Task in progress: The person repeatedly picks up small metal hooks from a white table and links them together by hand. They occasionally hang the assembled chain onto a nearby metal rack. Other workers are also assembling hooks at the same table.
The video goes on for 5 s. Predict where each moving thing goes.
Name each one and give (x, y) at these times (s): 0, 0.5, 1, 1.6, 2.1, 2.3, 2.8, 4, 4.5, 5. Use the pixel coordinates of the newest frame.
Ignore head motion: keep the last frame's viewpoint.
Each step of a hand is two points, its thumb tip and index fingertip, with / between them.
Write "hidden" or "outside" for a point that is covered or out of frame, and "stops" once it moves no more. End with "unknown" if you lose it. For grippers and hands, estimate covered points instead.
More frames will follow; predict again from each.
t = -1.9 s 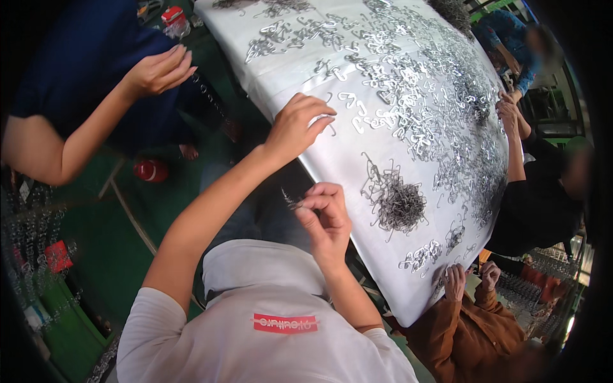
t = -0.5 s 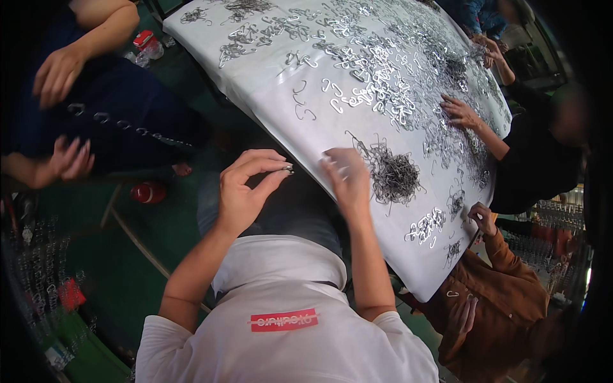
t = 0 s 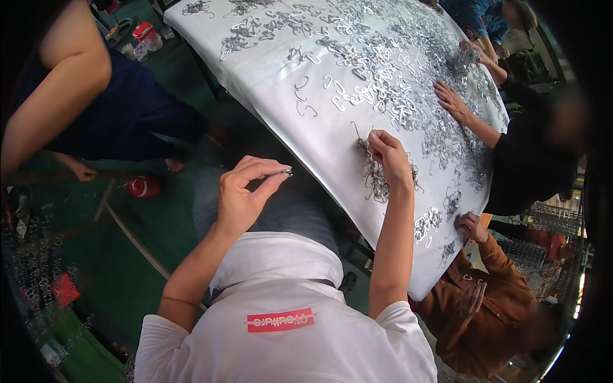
chain of linked metal hooks: (287, 173) (301, 178) (304, 180) (301, 173) (306, 177) (308, 178) (309, 165) (305, 164) (297, 167) (296, 173)
flat silver hook: hidden hidden hidden hidden (346, 98) (327, 125) (309, 164) hidden hidden hidden
left hand: (283, 176)/(286, 168) (294, 182)/(297, 172) (299, 184)/(296, 176) (307, 111)/(308, 106) (340, 103)/(340, 96) (320, 129)/(321, 125) (300, 169)/(304, 160) (296, 167)/(299, 160) (305, 115)/(308, 108) (333, 95)/(333, 90)
right hand: (369, 134)/(367, 141) (376, 146)/(375, 147) (326, 178)/(340, 170) (320, 180)/(337, 180) (314, 184)/(325, 183) (317, 182)/(329, 182) (323, 172)/(329, 160) (323, 160)/(335, 147) (321, 171)/(340, 162) (298, 185)/(315, 175)

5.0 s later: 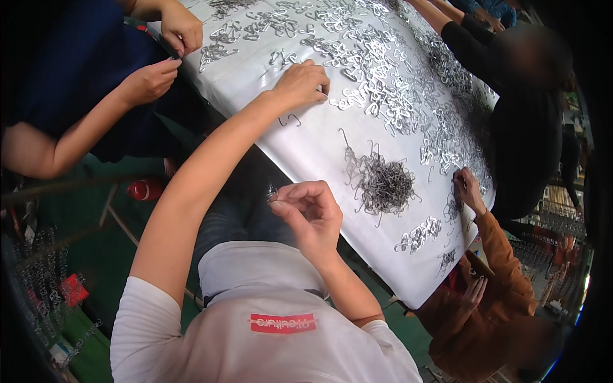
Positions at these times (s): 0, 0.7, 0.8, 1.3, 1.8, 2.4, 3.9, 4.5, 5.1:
chain of linked metal hooks: (272, 194) (283, 177) (284, 175) (276, 162) (268, 163) (256, 169) (85, 186) (26, 280) (76, 340)
thin dark wire hook: (343, 135) (343, 135) (343, 135) (343, 135) (343, 132) (358, 125) hidden hidden hidden
flat silver hook: (323, 93) (289, 151) (284, 161) (267, 168) hidden hidden hidden hidden hidden
left hand: (322, 99)/(322, 93) (277, 153)/(283, 144) (275, 158)/(281, 148) (260, 169)/(260, 149) (247, 178)/(250, 170) (230, 187)/(231, 177) (195, 228)/(192, 222) (207, 230)/(204, 222) (202, 225)/(199, 216)
right hand: (274, 206)/(291, 196) (287, 187)/(304, 181) (287, 183)/(304, 176) (280, 177)/(289, 165) (345, 132)/(350, 132) (361, 119)/(360, 116) unknown

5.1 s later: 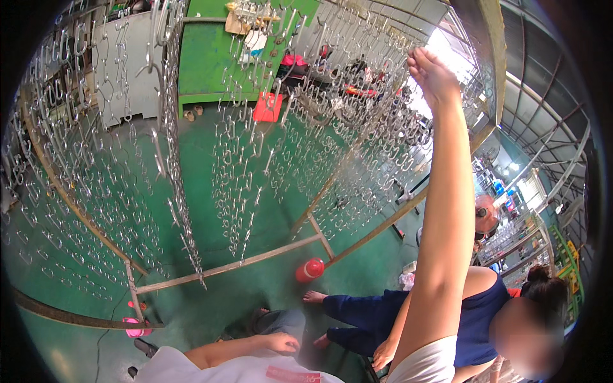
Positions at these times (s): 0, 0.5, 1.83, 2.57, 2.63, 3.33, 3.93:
chain of linked metal hooks: (283, 144) (286, 126) (295, 182) (295, 182) (295, 182) hidden hidden
short chain of linked metal hooks: hidden hidden hidden hidden hidden (301, 263) outside
left hand: (294, 352)/(298, 348) (293, 350)/(297, 346) (278, 237)/(261, 224) (274, 215)/(273, 216) (274, 215)/(273, 216) (304, 265)/(302, 269) outside
right hand: (415, 48)/(413, 49) (413, 22)/(411, 22) (365, 283)/(374, 262) (328, 373)/(334, 367) (328, 374)/(334, 367) (325, 376)/(328, 372) outside

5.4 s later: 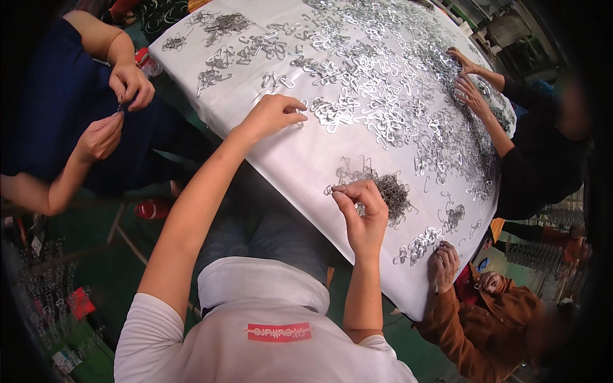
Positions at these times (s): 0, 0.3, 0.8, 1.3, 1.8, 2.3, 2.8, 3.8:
short chain of linked metal hooks: (329, 191) (324, 189) (301, 158) (272, 140) (261, 161) (262, 171) (256, 173) (244, 179)
left hand: (301, 115)/(303, 109) (294, 125)/(297, 115) (301, 137)/(301, 130) (264, 142)/(266, 133) (249, 160)/(250, 153) (249, 170)/(252, 162) (252, 175)/(252, 167) (240, 181)/(240, 173)
right hand: (336, 193)/(337, 188) (330, 191)/(331, 187) (304, 160)/(309, 158) (333, 110)/(334, 104) (344, 94)/(347, 90) (324, 95)/(326, 91) (320, 96)/(323, 93) (329, 112)/(328, 110)

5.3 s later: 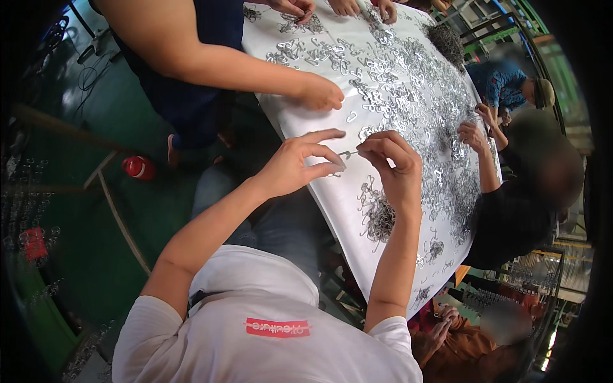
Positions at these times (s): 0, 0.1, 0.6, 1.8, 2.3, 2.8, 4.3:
short chain of linked metal hooks: (337, 169) (338, 169) (348, 168) (355, 151) (359, 148) (344, 162) (352, 159)
left hand: (332, 165)/(336, 160) (340, 167)/(344, 163) (348, 167)/(353, 164) (353, 148)/(357, 143) (355, 146)/(360, 142) (337, 162)/(344, 157) (348, 159)/(352, 156)
right hand: (364, 151)/(362, 145) (372, 152)/(369, 146) (380, 157)/(378, 150) (389, 124)/(389, 114) (379, 127)/(380, 123) (377, 121)/(376, 120) (366, 134)/(363, 127)

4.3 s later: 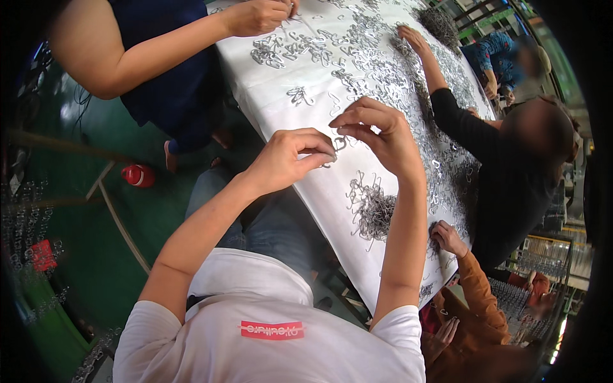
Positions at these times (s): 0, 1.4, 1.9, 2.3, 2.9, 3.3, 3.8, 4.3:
short chain of linked metal hooks: (330, 158) (345, 151) (314, 169) (314, 187) (351, 205) (362, 208) (361, 243) (330, 243)
left hand: (326, 158)/(331, 155) (350, 141)/(354, 134) (315, 158)/(321, 151) (312, 181)/(320, 174) (344, 207)/(353, 194) (347, 200)/(360, 187) (352, 140)/(362, 117) (364, 209)/(378, 181)
right hand: (342, 130)/(338, 122) (378, 179)/(383, 181) (366, 175)/(370, 172) (374, 181)/(376, 178) (369, 210)/(370, 208) (374, 216)/(379, 215) (365, 251)/(374, 248) (335, 255)/(343, 249)

